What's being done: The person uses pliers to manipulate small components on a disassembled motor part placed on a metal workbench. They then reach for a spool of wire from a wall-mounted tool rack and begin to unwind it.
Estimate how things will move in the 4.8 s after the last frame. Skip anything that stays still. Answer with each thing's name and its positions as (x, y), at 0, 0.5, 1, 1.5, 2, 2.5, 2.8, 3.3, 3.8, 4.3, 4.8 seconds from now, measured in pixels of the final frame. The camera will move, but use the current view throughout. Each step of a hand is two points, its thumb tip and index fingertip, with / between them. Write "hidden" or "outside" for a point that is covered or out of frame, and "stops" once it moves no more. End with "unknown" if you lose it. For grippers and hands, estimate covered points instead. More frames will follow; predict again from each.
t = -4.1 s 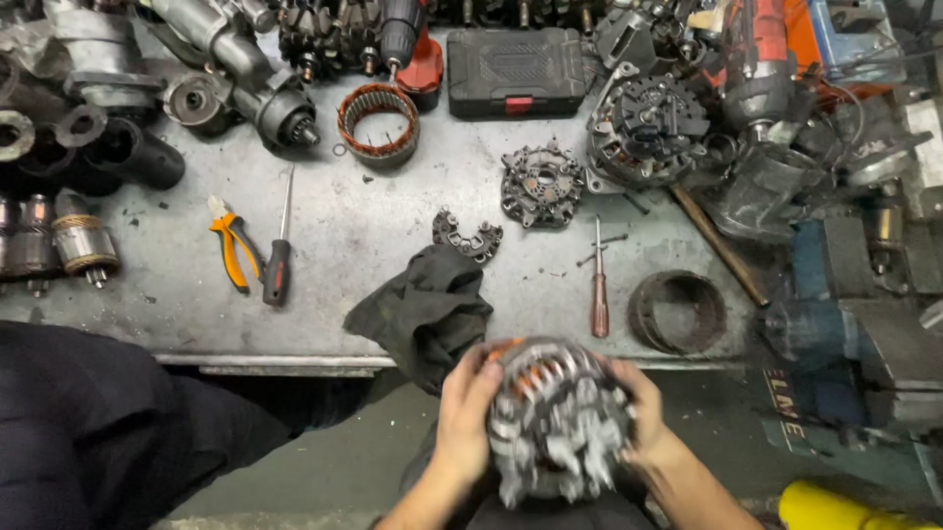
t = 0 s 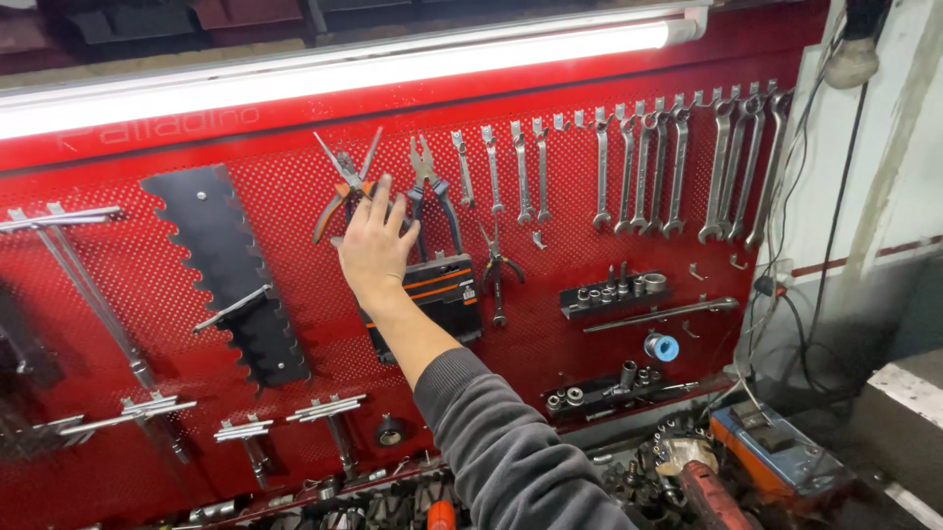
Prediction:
orange-handled needle-nose pliers: (355, 185) (383, 268) outside outside outside outside outside outside outside outside outside
right hand: (350, 229)/(372, 190) (347, 319)/(385, 279) outside outside outside outside outside outside outside outside outside

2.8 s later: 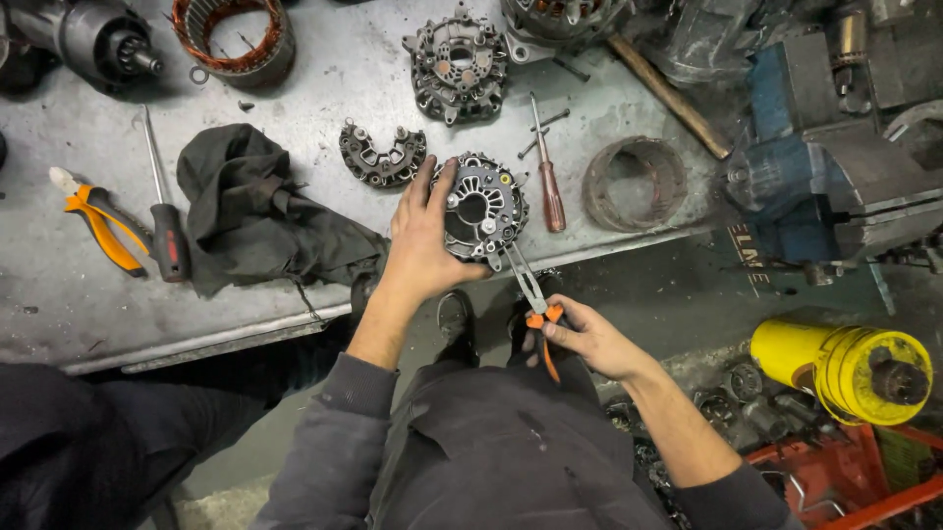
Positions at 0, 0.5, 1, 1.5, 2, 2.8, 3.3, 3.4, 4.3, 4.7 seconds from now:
orange-handled needle-nose pliers: (541, 308) (536, 308) (534, 308) (537, 308) (529, 308) (529, 309) (550, 290) (549, 295) (536, 319) (535, 319)
right hand: (544, 326)/(533, 322) (539, 326)/(527, 321) (536, 326)/(527, 322) (539, 327)/(527, 321) (532, 328)/(519, 321) (538, 326)/(514, 327) (561, 309)/(538, 312) (559, 310)/(535, 312) (538, 346)/(516, 335) (538, 345)/(516, 337)

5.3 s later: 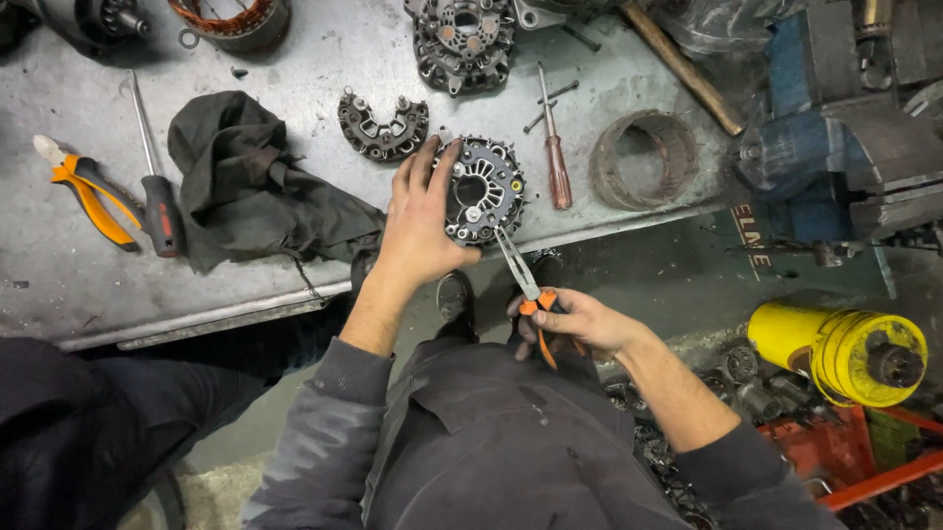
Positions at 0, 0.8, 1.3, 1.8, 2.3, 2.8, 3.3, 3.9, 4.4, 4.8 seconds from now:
round metal alternator housing: (476, 191) (474, 194) (474, 194) (473, 193) (473, 193) (472, 197) (451, 180) stops
orange-handled needle-nose pliers: (533, 294) (526, 300) (528, 295) (530, 296) (531, 295) (538, 296) (526, 298) (516, 293) (511, 300) (499, 292)
left hand: (473, 261)/(453, 140) (469, 261)/(453, 143) (470, 261)/(453, 142) (469, 262)/(451, 143) (471, 261)/(451, 142) (467, 265)/(454, 147) (450, 265)/(434, 136) (463, 221)/(442, 161) (463, 224)/(446, 183) (463, 218)/(439, 184)
right hand: (535, 317)/(514, 314) (532, 324)/(504, 312) (534, 316)/(507, 309) (534, 316)/(507, 311) (534, 315)/(516, 317) (544, 318)/(521, 316) (530, 319)/(509, 314) (515, 314)/(497, 308) (510, 321)/(494, 314) (501, 309)/(482, 308)

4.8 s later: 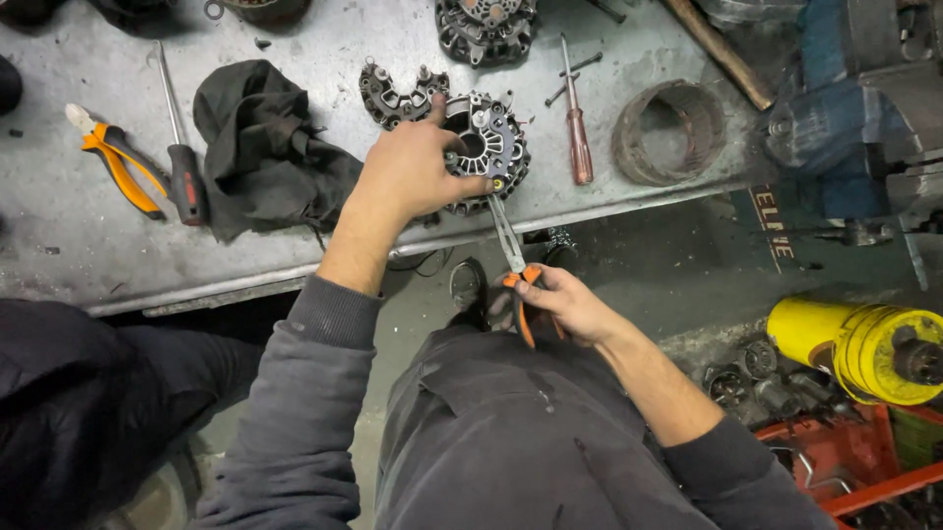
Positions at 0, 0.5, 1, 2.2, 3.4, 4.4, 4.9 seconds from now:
orange-handled needle-nose pliers: (519, 269) (520, 268) (522, 267) (539, 278) (536, 270) (557, 262) (542, 275)
left hand: (486, 190)/(462, 155) (466, 177)/(458, 149) (478, 208)/(462, 141) (487, 201)/(461, 157) (486, 188)/(466, 155) stops
right hand: (520, 286)/(500, 285) (519, 284)/(499, 284) (518, 285)/(504, 285) (536, 300)/(520, 290) (524, 287)/(531, 277) (551, 280)/(541, 276) (541, 293)/(525, 289)

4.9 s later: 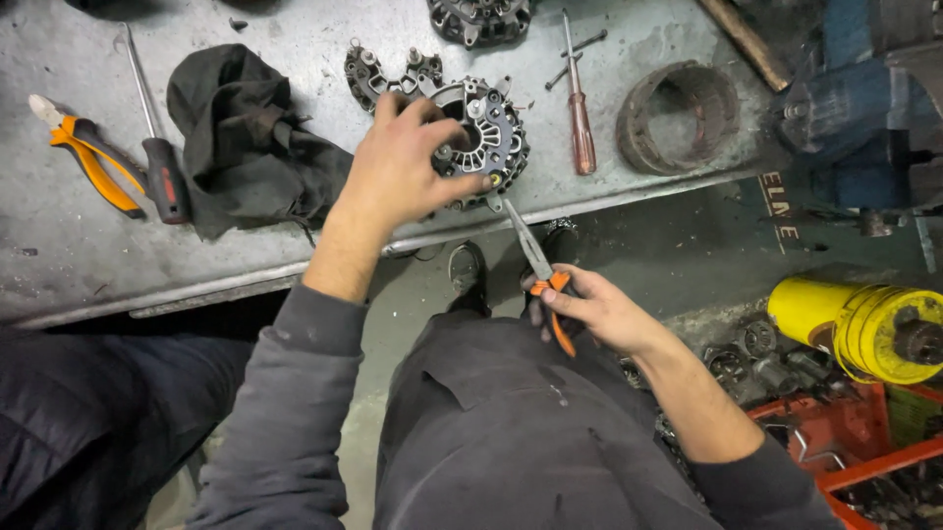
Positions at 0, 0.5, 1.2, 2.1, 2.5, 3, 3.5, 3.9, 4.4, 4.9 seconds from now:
orange-handled needle-nose pliers: (545, 274) (515, 260) (513, 258) (537, 267) (532, 265) (527, 264) (525, 263) (520, 265) (512, 264) (510, 260)
right hand: (544, 292)/(528, 287) (516, 280)/(495, 277) (514, 275)/(493, 275) (540, 284)/(517, 281) (533, 284)/(509, 277) (524, 285)/(506, 277) (526, 281)/(502, 278) (523, 286)/(498, 282) (513, 283)/(492, 277) (514, 279)/(490, 278)

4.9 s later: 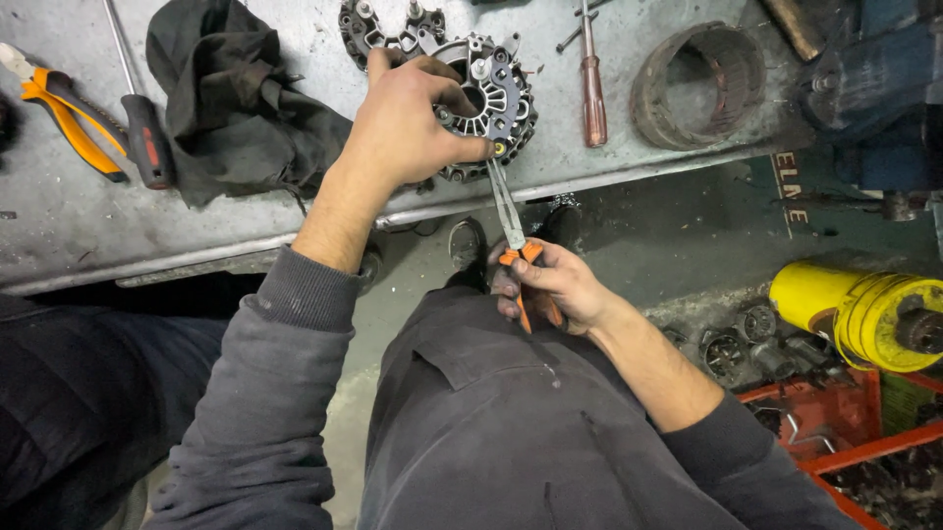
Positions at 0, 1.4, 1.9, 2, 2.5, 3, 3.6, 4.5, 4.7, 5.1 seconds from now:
round metal alternator housing: (479, 102) (476, 107) (476, 105) (477, 103) (476, 105) (478, 101) (477, 102) (467, 127) (467, 127) (463, 139)
orange-handled needle-nose pliers: (517, 243) (527, 249) (516, 242) (514, 242) (511, 243) (496, 248) (494, 248) (574, 265) (561, 269) (534, 267)
left hand: (481, 151)/(461, 115) (482, 162)/(460, 115) (479, 158)/(459, 113) (479, 158)/(460, 113) (480, 156)/(459, 111) (481, 154)/(458, 107) (480, 154)/(459, 107) (431, 125)/(432, 96) (473, 182)/(426, 96) (488, 217)/(465, 131)
right hand: (520, 264)/(496, 261) (530, 269)/(504, 260) (520, 264)/(496, 255) (516, 264)/(492, 254) (513, 265)/(486, 254) (491, 265)/(474, 260) (485, 266)/(471, 258) (567, 283)/(542, 269) (554, 285)/(533, 277) (531, 292)/(514, 285)

